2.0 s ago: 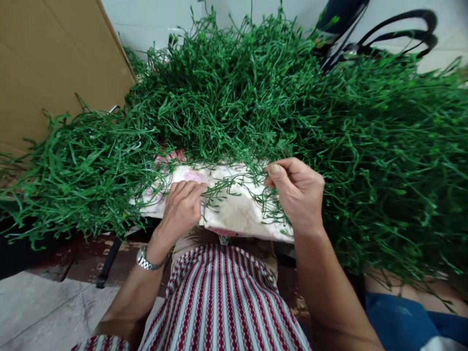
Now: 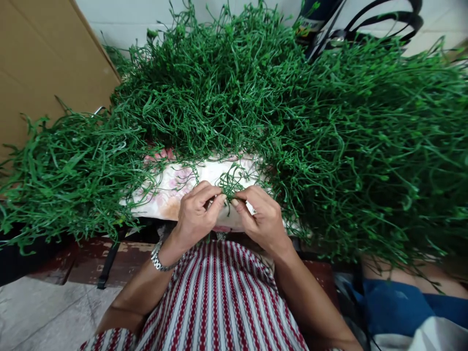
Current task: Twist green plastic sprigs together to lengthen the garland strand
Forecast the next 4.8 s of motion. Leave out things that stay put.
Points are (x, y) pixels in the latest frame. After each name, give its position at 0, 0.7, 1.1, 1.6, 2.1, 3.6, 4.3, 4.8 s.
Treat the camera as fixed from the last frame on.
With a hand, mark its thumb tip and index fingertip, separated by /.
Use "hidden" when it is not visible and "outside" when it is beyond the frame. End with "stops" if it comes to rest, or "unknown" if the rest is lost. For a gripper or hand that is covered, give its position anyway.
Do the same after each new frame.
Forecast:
bunch of green plastic sprigs: (229, 190) (229, 202) (224, 209) (224, 210) (227, 210) (223, 209) (226, 221) (220, 231)
left hand: (222, 195)/(224, 197) (224, 201)/(228, 202) (218, 201)/(220, 205) (220, 206)/(223, 213) (217, 216)/(215, 228) (218, 210)/(224, 212) (210, 232)/(204, 249) (225, 232)/(216, 243)
right hand: (236, 201)/(234, 203) (238, 213)/(232, 197) (226, 209)/(223, 196) (229, 204)/(227, 201) (235, 211)/(234, 216) (229, 212)/(225, 207) (237, 238)/(239, 251) (225, 236)/(226, 241)

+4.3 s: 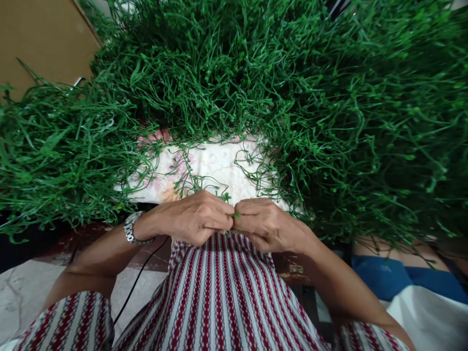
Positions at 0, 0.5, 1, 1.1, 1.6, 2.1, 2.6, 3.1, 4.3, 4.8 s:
bunch of green plastic sprigs: (230, 206) (225, 217) (226, 214) (226, 210) (228, 208) (228, 210) (224, 221) (228, 207) (218, 192) (223, 186)
left hand: (214, 218)/(208, 235) (232, 219)/(220, 229) (228, 215)/(218, 223) (223, 207)/(217, 217) (221, 207)/(219, 217) (223, 204)/(223, 213) (221, 217)/(220, 231) (222, 202)/(225, 211) (219, 168)/(219, 173) (218, 175)/(220, 178)
right hand: (242, 223)/(244, 236) (230, 222)/(231, 226) (227, 219)/(230, 223) (231, 212)/(226, 212) (227, 213)/(231, 213) (228, 214)/(232, 210) (240, 226)/(246, 230) (227, 209)/(230, 207) (255, 169)/(248, 171) (237, 180)/(237, 182)

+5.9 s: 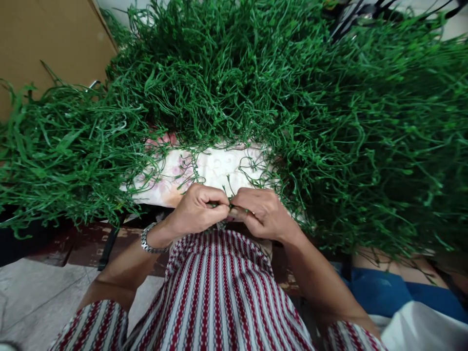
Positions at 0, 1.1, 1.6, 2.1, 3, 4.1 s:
bunch of green plastic sprigs: (230, 204) (213, 221) (215, 188) (214, 178) (220, 191) (225, 208)
left hand: (223, 208)/(222, 218) (211, 236)/(196, 248) (207, 173)/(209, 176) (210, 161)/(211, 168) (218, 197)/(211, 200) (220, 207)/(219, 217)
right hand: (234, 207)/(234, 215) (278, 228)/(275, 233) unknown

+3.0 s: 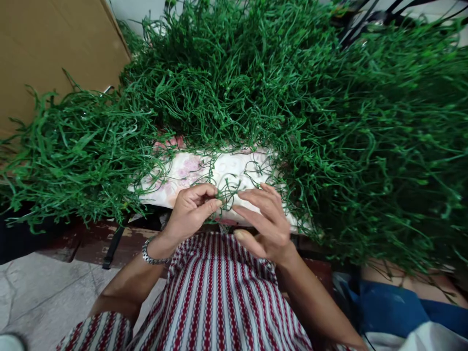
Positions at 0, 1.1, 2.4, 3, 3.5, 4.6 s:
bunch of green plastic sprigs: (225, 195) (230, 212) (230, 234) (226, 214) (229, 213) (231, 217)
left hand: (223, 201)/(217, 204) (225, 211)/(224, 221) (215, 235)/(215, 249) (226, 210)/(234, 205) (227, 213)/(225, 213) (228, 214)/(227, 219)
right hand: (237, 225)/(235, 206) (244, 210)/(234, 210) (230, 246)/(237, 253) (237, 211)/(233, 205) (229, 218)/(231, 214) (234, 216)/(230, 213)

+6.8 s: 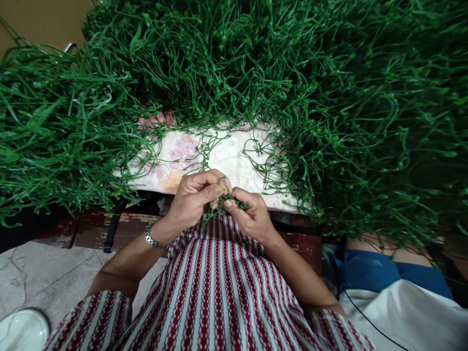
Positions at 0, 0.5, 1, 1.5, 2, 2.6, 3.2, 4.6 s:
bunch of green plastic sprigs: (222, 205) (202, 200) (222, 206) (240, 212) (199, 205) (223, 187) (232, 201) (231, 198)
thin green plastic sprig: (205, 154) (205, 154) (205, 154) (205, 154) (214, 159) (230, 171) hidden hidden
left hand: (227, 186)/(221, 193) (220, 176)/(212, 188) (240, 210)/(233, 214) (241, 214)/(234, 219) (213, 202)/(222, 185) (217, 186)/(220, 187) (223, 197)/(228, 201) (227, 199)/(230, 206)
right hand: (224, 202)/(227, 211) (289, 214)/(275, 216) unknown

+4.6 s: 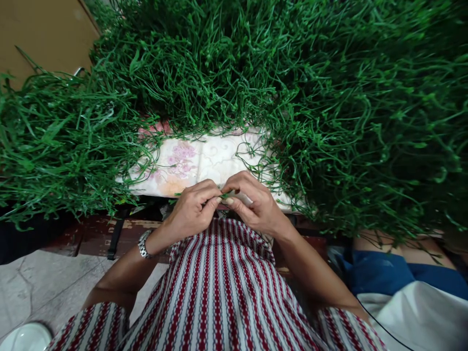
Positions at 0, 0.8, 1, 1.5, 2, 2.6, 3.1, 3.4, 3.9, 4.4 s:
bunch of green plastic sprigs: (223, 197) (227, 247) (233, 250) (211, 212) (225, 187) (225, 195) (224, 211) (224, 249) (211, 198) (214, 198)
left hand: (220, 198)/(223, 204) (220, 237)/(208, 253) (230, 245)/(215, 258) (210, 198)/(215, 206) (226, 182)/(222, 184) (222, 196)/(220, 197) (218, 207)/(214, 217) (214, 242)/(201, 249) (220, 182)/(214, 185) (222, 185)/(217, 186)
right hand: (228, 199)/(223, 193) (235, 249)/(252, 253) (243, 252)/(251, 256) (276, 210)/(268, 222) (221, 189)/(221, 186) (226, 197)/(230, 205) (227, 214)/(230, 220) (238, 245)/(243, 255) (231, 190)/(221, 183) (217, 195)/(214, 190)

